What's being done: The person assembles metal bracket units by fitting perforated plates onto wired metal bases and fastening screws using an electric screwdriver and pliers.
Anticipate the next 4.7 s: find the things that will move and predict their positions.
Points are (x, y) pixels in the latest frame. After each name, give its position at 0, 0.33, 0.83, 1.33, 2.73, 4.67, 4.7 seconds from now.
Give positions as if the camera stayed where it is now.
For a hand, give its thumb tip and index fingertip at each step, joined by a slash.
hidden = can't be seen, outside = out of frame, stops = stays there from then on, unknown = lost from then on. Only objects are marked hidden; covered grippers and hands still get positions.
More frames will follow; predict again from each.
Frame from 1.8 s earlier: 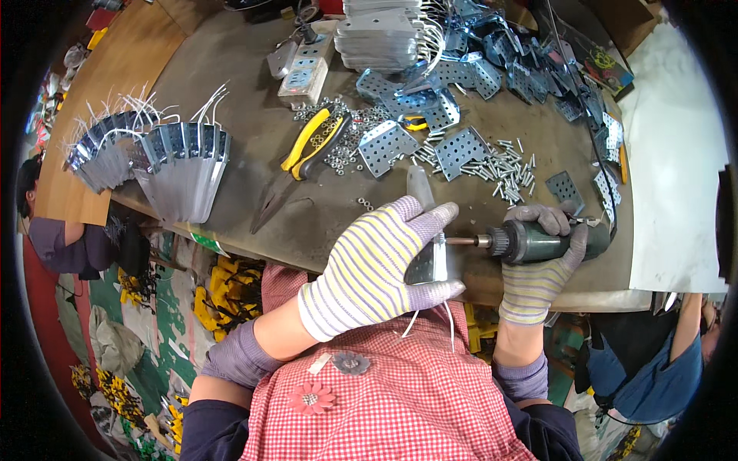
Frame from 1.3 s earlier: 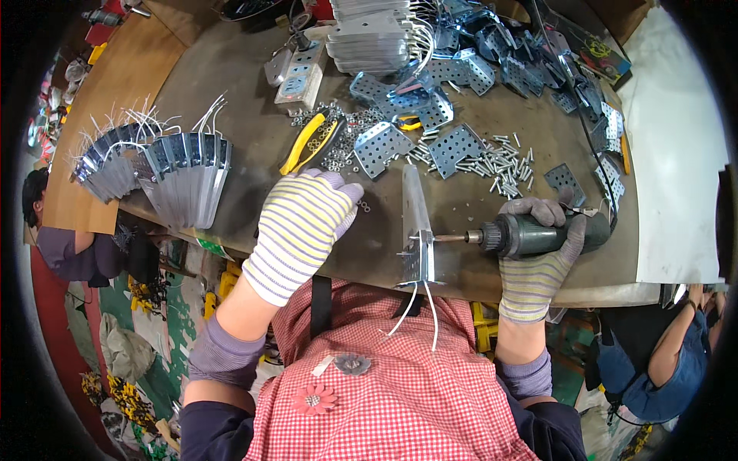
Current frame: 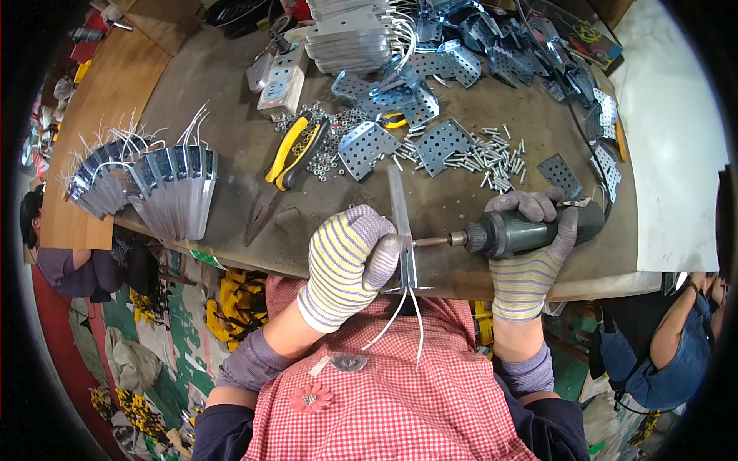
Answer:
dark green electric screwdriver: (527, 230) (526, 232) (523, 226) (612, 207) (572, 154) (595, 198) (595, 198)
assembled wired metal bracket: (404, 230) (404, 231) (405, 227) (185, 234) (134, 211) hidden hidden
wired metal base: hidden hidden hidden (308, 46) (368, 28) (326, 249) (328, 249)
left hand: (401, 239)/(389, 237) (406, 238)/(395, 238) (390, 227)/(391, 218) (234, 249)/(195, 219) (374, 53)/(342, 1) (293, 215)/(334, 196) (295, 216)/(334, 196)
right hand: (577, 215)/(559, 193) (571, 214)/(560, 193) (577, 207)/(556, 182) (619, 221)/(605, 186) (561, 158)/(568, 120) (410, 156)/(409, 142) (411, 160)/(410, 145)

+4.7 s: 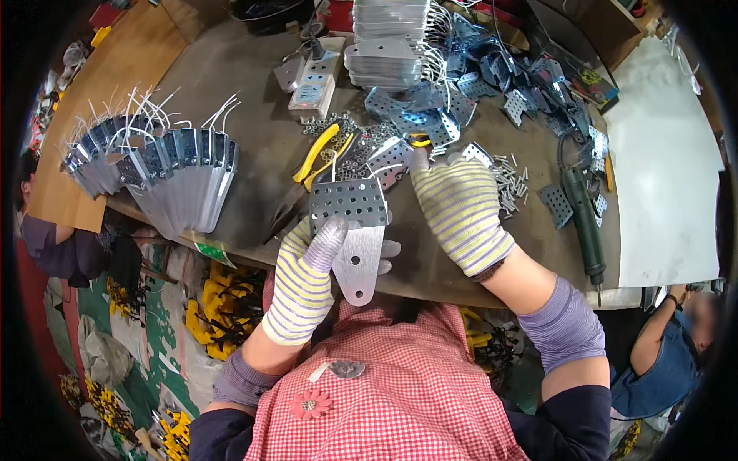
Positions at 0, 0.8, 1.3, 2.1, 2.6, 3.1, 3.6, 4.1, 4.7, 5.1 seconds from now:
wired metal base: (356, 251) (399, 258) (435, 280) (456, 236) (475, 232) (454, 257) (436, 258) (430, 257) (420, 268) (425, 269)
perforated metal plate: (348, 203) (399, 208) (438, 222) (445, 200) (474, 185) (442, 187) (431, 212) (426, 211) (427, 226) (435, 226)
perforated metal plate: hidden hidden hidden hidden (411, 102) (447, 228) (402, 230) (411, 228) (420, 226) (426, 226)
left hand: (340, 215)/(366, 202) (400, 226)/(407, 219) (430, 250)/(435, 244) (444, 264)/(423, 182) (411, 99)/(403, 89) (414, 228)/(405, 194) (401, 198)/(411, 176) (399, 198)/(401, 180) (430, 254)/(420, 197) (436, 257)/(426, 199)
right hand: (432, 176)/(431, 163) (444, 241)/(450, 227) (452, 243)/(468, 226) (458, 277)/(463, 207) (496, 251)/(482, 189) (475, 269)/(451, 199) (462, 295)/(436, 208) (451, 293)/(436, 208) (458, 300)/(459, 234) (582, 235)/(604, 213)

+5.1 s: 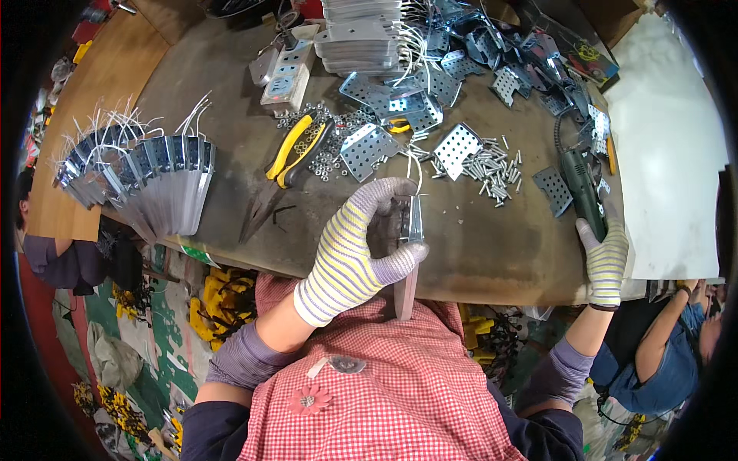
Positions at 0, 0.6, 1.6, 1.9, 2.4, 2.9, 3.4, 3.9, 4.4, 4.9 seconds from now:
dark green electric screwdriver: (583, 196) (529, 229) (526, 228) (526, 229) (524, 230) (525, 231) (523, 233) (522, 232) (527, 236) (532, 242)
wired metal base: (408, 265) (403, 263) (402, 258) (402, 258) (405, 259) (407, 259) (406, 260) (403, 259) (412, 249) (413, 230)
perforated metal plate: (419, 219) (409, 219) (410, 221) (410, 221) (411, 223) (411, 221) (409, 223) (406, 224) (419, 278) (423, 265)
perforated metal plate: (409, 219) (401, 219) (398, 221) (398, 221) (400, 222) (402, 221) (399, 219) (396, 224) (404, 279) (408, 267)
left hand: (418, 253)/(404, 191) (411, 252)/(393, 189) (335, 185)/(337, 170) (339, 187)/(335, 181) (385, 247)/(379, 235) (389, 244)/(386, 233) (404, 240)/(394, 239) (375, 213)/(370, 212) (382, 317)/(395, 242) (399, 299)/(409, 231)
right hand: (583, 224)/(607, 201) (566, 211)/(555, 196) (562, 212)/(547, 210) (566, 214)/(546, 212) (565, 214)/(554, 202) (566, 216)/(556, 201) (564, 216)/(552, 196) (573, 219)/(550, 199) (579, 224)/(559, 204) (584, 230)/(567, 210)

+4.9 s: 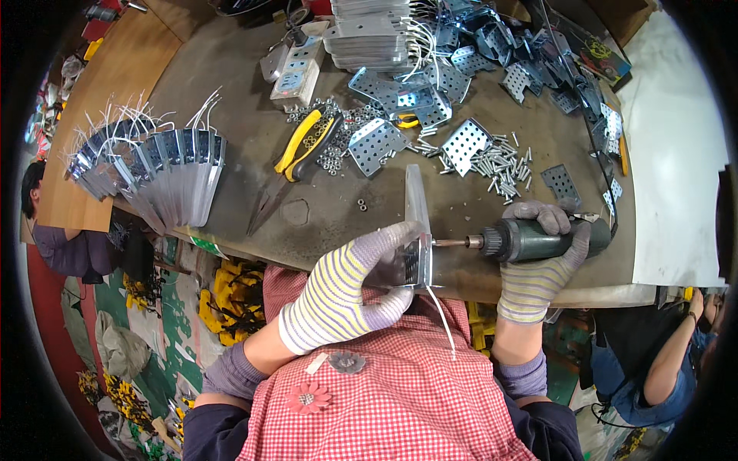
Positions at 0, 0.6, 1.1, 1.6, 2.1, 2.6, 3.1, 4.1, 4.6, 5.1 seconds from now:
dark green electric screwdriver: (540, 240) (538, 237) (539, 235) (540, 234) (539, 236) (537, 237) (536, 232) (600, 174) (594, 212) (594, 212)
wired metal base: (419, 225) (419, 226) (416, 222) (418, 220) (416, 222) (415, 221) (414, 217) (131, 197) (162, 194) (156, 146)
perforated metal plate: (413, 262) (409, 260) (410, 254) (408, 258) (408, 260) (411, 264) (412, 261) (120, 180) (147, 176) (144, 128)
stack of assembled brackets: (183, 174) (183, 174) (183, 174) (183, 174) (183, 174) (183, 174) (183, 174) (183, 174) (170, 178) (147, 137)
left hand: (402, 294)/(413, 225) (437, 288)/(436, 208) (352, 213)/(353, 198) (394, 244)/(393, 231) (400, 240)/(397, 226) (417, 234)/(403, 229) (417, 231)/(407, 224) (151, 189)/(83, 197) (135, 210)/(167, 174) (136, 174)/(153, 156)
right hand: (593, 229)/(577, 208) (589, 226)/(574, 202) (588, 223)/(572, 194) (592, 222)/(564, 222) (588, 223)/(575, 208) (589, 222)/(571, 210) (584, 215)/(572, 205) (610, 220)/(627, 181) (190, 241)/(217, 175) (164, 152)/(163, 156)

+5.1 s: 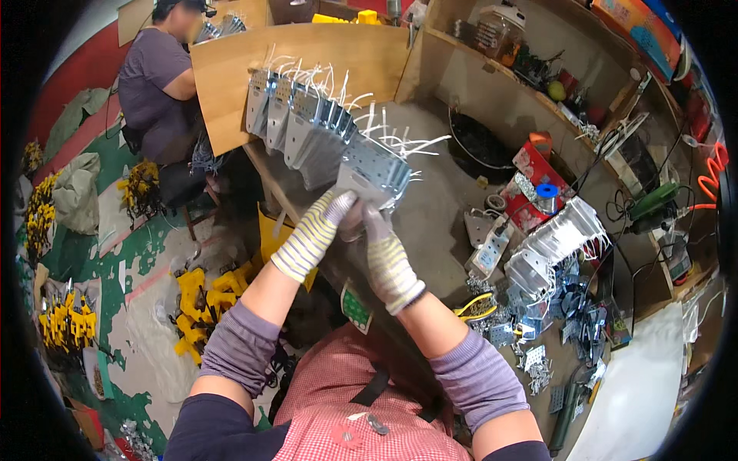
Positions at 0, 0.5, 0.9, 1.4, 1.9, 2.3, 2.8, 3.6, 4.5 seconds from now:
wired metal base: (363, 184) (323, 153) (312, 156) hidden hidden hidden hidden hidden hidden
perforated metal plate: (374, 164) (326, 128) (318, 128) hidden hidden hidden hidden hidden hidden
stack of assembled brackets: (374, 175) (341, 152) (338, 154) (341, 168) stops
wired metal base: hidden hidden hidden (547, 271) (532, 268) (538, 327) (521, 373) (498, 379) (502, 384)
perforated metal plate: hidden hidden hidden hidden hidden hidden (554, 307) (491, 346) (496, 356)
left hand: (346, 192)/(361, 193) (312, 154)/(327, 164) (315, 179)/(290, 160) (404, 225)/(377, 187) (519, 272)/(529, 241) (528, 344)/(520, 312) (508, 364)/(511, 357) (486, 343)/(487, 356) (494, 356)/(488, 360)
right hand: (376, 205)/(365, 202) (321, 167)/(344, 176) (326, 178)/(354, 180) (438, 371)/(408, 357) (537, 351)/(538, 342) (557, 297)/(554, 295) (559, 306)/(563, 299) (514, 338)/(519, 331) (521, 387)/(531, 362)

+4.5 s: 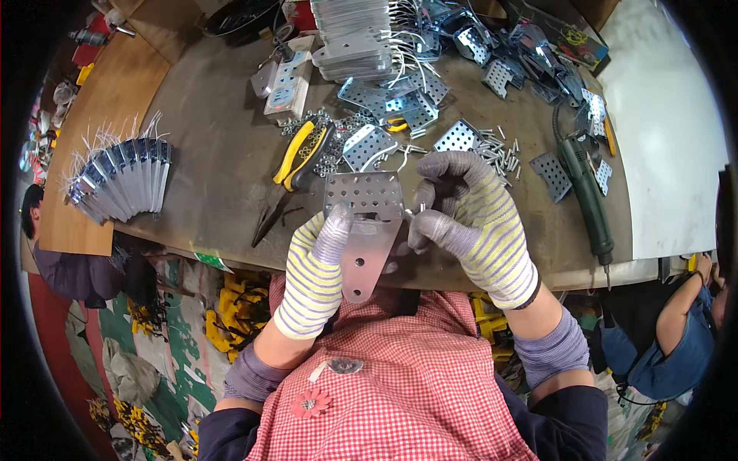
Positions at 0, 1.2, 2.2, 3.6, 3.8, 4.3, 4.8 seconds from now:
dark green electric screwdriver: (587, 198) (587, 198) (587, 198) (587, 198) (586, 187) (548, 217) (529, 218)
wired metal base: (363, 245) (407, 249) (446, 230) (407, 251) stops
perforated metal plate: (363, 195) (402, 183) (432, 171) (412, 210) (414, 211) (404, 212) (405, 213)
perforated metal plate: hidden hidden (435, 208) (404, 211) (407, 211) (396, 213) (398, 214)
left hand: (342, 204)/(371, 203) (384, 231)/(405, 203) (408, 214)/(394, 179) (413, 239)/(400, 184) (413, 243)/(400, 185) (406, 242)/(388, 185) (409, 244)/(393, 182)
right hand: (427, 222)/(423, 169) (409, 254)/(404, 202) (462, 256)/(449, 181) (413, 314)/(425, 217) (589, 210)/(616, 186) (589, 204)/(567, 171) (567, 200)/(556, 186)

